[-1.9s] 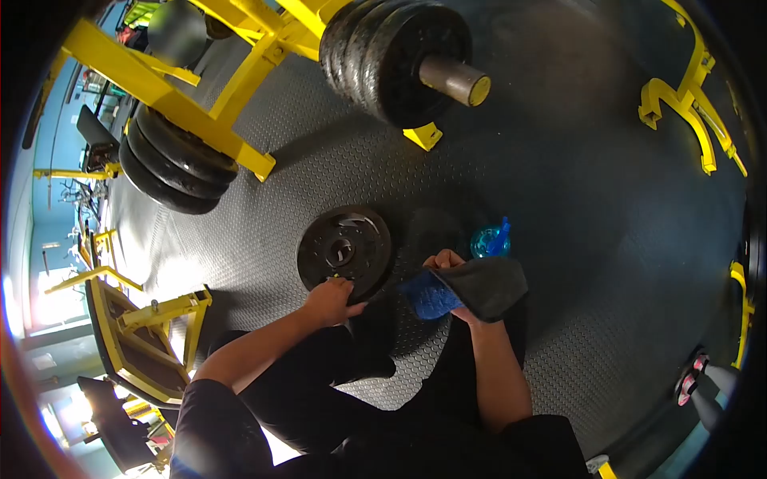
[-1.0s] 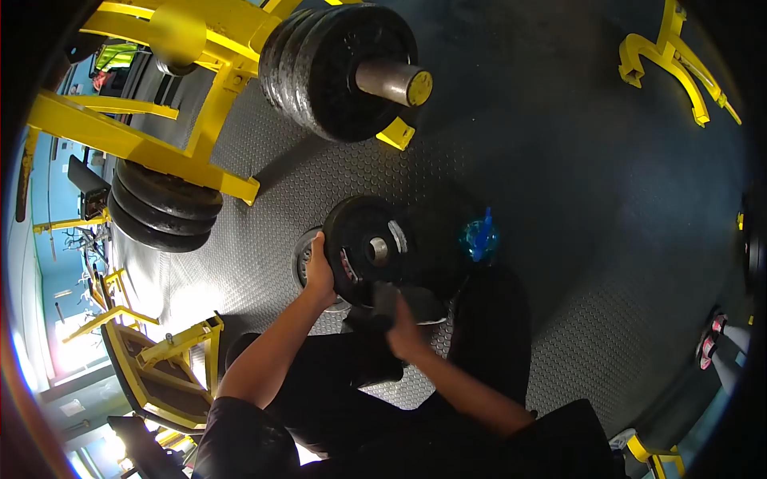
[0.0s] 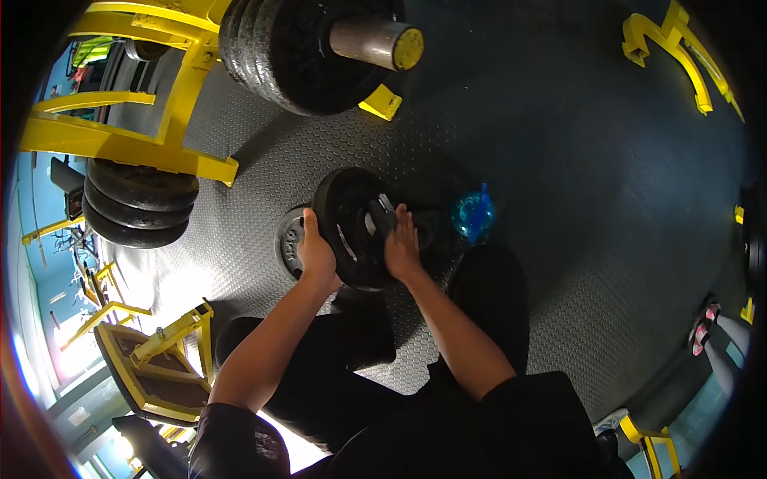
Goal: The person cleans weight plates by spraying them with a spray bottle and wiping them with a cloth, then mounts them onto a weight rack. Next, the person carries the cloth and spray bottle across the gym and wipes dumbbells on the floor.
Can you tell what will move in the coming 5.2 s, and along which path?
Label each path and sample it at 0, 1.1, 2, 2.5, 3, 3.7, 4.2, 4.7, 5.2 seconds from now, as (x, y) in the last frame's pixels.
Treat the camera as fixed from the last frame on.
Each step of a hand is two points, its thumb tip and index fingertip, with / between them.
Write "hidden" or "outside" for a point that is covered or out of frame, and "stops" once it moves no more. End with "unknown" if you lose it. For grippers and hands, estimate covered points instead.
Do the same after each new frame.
black weight plate: (358, 229) (359, 229) (221, 330) hidden hidden hidden hidden hidden hidden
blue and grey cloth: (389, 219) (415, 243) (419, 266) stops
left hand: (306, 211)/(337, 208) (347, 207)/(347, 222) (222, 379)/(226, 375) unknown
right hand: (387, 230)/(399, 204) (408, 252)/(427, 237) outside unknown

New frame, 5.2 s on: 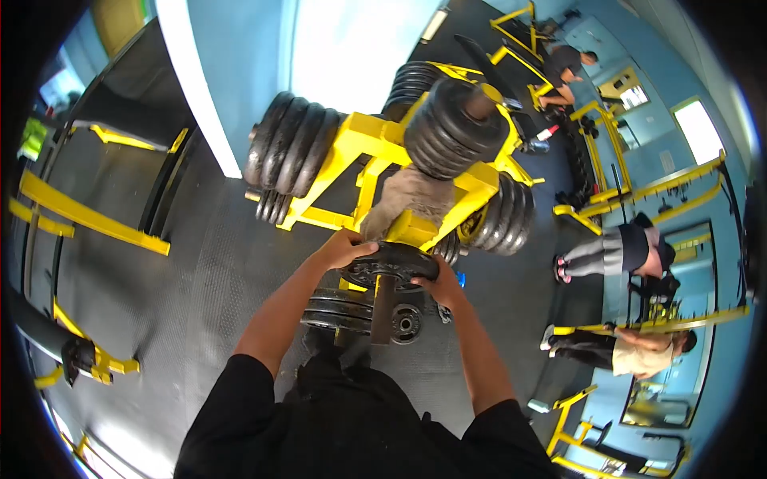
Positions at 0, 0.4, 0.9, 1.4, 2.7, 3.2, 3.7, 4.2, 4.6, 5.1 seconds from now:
blue spray bottle: (460, 280) (460, 280) (460, 280) (460, 280) (439, 325) (434, 344) (434, 349) (433, 349) (428, 354) (430, 348)
left hand: (377, 250)/(365, 254) (343, 271)/(334, 258) (352, 385)/(339, 381) (421, 381)/(413, 378) (439, 323)/(437, 314) (442, 315)/(439, 309) stops
right hand: (411, 281)/(430, 257) (412, 343)/(435, 322) (455, 375)/(455, 374) (485, 371)/(483, 369) (441, 327)/(443, 312) (428, 336)/(426, 332) (426, 340)/(426, 338) (425, 343)/(426, 340) (419, 351)/(420, 347) (423, 341)/(424, 339)

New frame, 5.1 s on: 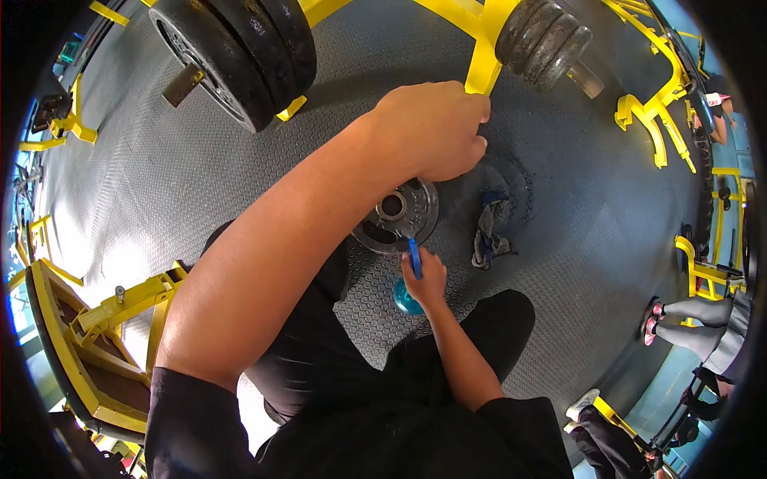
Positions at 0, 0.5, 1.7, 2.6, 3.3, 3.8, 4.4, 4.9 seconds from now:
blue and grey cloth: (491, 230) (491, 230) (499, 241) (413, 190) (394, 203) (389, 155) (364, 219) (406, 158)
blue spray bottle: (410, 289) (497, 240) (537, 194) stops
left hand: (478, 143)/(472, 119) (472, 131)/(471, 109) (492, 166)/(488, 139) (392, 159)/(383, 130) (404, 150)/(397, 124) (393, 153)/(386, 129) (403, 150)/(399, 128) (407, 153)/(404, 129)
right hand: (403, 260)/(411, 260) (510, 223)/(518, 226) (516, 249)/(511, 251) (388, 195)/(403, 170) (394, 258)/(391, 223) (373, 180)/(387, 150) (366, 248)/(356, 227) (406, 181)/(406, 161)

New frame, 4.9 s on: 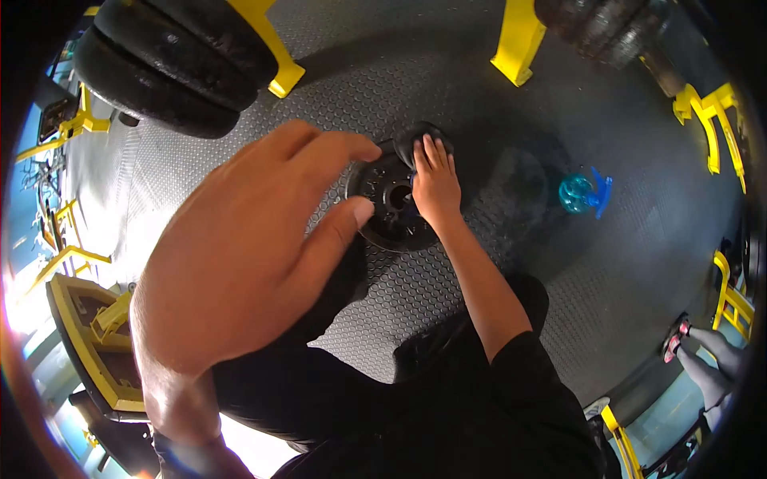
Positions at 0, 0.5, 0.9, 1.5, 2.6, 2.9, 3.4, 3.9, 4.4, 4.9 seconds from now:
black weight plate: (397, 198) (397, 198) (397, 198) (397, 198) (448, 202) (449, 173) (417, 155) (411, 143) (416, 139) (400, 138)
blue and grey cloth: (422, 141) (381, 217) (343, 186) (447, 227) (523, 212) (479, 174) (463, 142) (462, 121) (423, 180) (451, 146)
left hand: (351, 213)/(356, 159) (369, 208)/(383, 157) (381, 239)/(388, 189) (382, 257)/(385, 227) (468, 234)/(446, 224) (459, 169)/(459, 179) (402, 106)/(410, 147) (387, 81)/(416, 109) (414, 77)/(427, 99) (381, 70)/(386, 93)
right hand: (420, 171)/(421, 145) (365, 246)/(372, 218) (324, 210)/(319, 185) (456, 226)/(462, 208) (519, 247)/(504, 234) (454, 226)/(459, 200) (474, 118)/(452, 115) (431, 151)/(438, 131) (367, 229)/(380, 211) (441, 156)/(428, 156)

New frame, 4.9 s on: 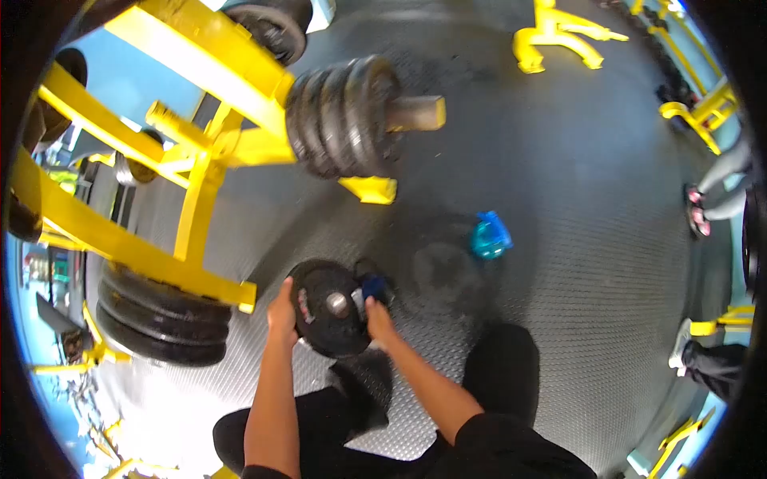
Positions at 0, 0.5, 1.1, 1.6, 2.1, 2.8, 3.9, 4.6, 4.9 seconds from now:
black weight plate: (330, 308) (326, 314) (334, 303) (331, 310) (338, 304) (357, 304) (295, 449) hidden hidden
blue and grey cloth: (374, 285) (338, 263) (339, 322) (372, 309) (324, 292) (383, 376) (400, 374) stops
left hand: (282, 279)/(296, 290) (288, 290)/(300, 307) (286, 283)/(301, 301) (286, 285)/(300, 298) (289, 283)/(304, 297) (361, 280)/(349, 290) (300, 470)/(296, 473) unknown
right hand: (368, 299)/(366, 301) (308, 275)/(311, 267) (316, 343)/(320, 334) (356, 319)/(361, 330) (301, 303)/(305, 308) (388, 349)/(396, 358) outside unknown

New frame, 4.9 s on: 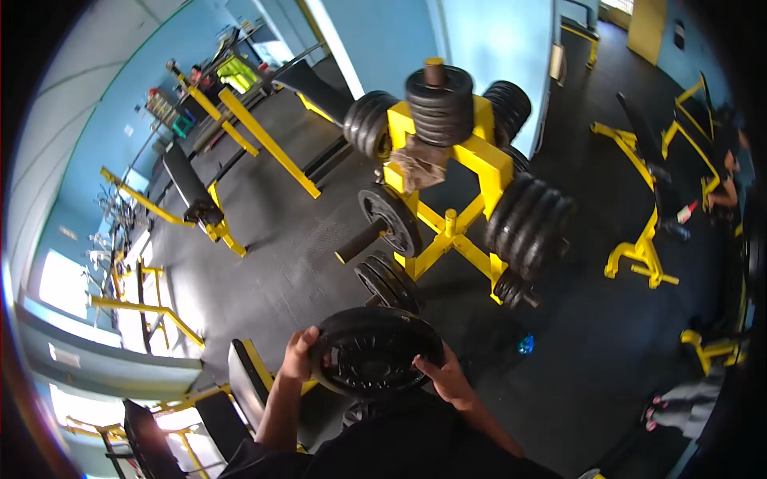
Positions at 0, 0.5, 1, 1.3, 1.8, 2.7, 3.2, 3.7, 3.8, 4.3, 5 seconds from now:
black weight plate: (376, 352) (328, 264) (333, 257) (345, 255) (363, 235) (380, 228) (381, 234) stops
blue and grey cloth: (451, 377) (451, 377) (451, 377) (451, 377) (451, 377) (451, 377) (451, 377) (451, 377) (451, 377) (453, 375) (465, 385)
blue spray bottle: (526, 345) (526, 345) (526, 345) (526, 345) (526, 345) (526, 345) (526, 345) (526, 345) (526, 345) (520, 357) (503, 396)
left hand: (310, 328)/(330, 344) (297, 245)/(315, 257) (315, 229)/(327, 244) (324, 224)/(335, 239) (346, 203)/(352, 197) (353, 190)/(362, 191) (378, 326)/(377, 324) (449, 376)/(446, 369) (453, 381)/(451, 374) (456, 389)/(450, 386) (469, 385)/(464, 381)
right hand: (418, 362)/(418, 345) (345, 275)/(358, 265) (346, 278)/(363, 268) (362, 280)/(382, 267) (380, 262)/(407, 249) (395, 269)/(429, 264) (464, 435)/(469, 440) (519, 402)/(521, 405) (525, 375)/(532, 376) (524, 359)/(526, 360) (498, 401)/(503, 402)

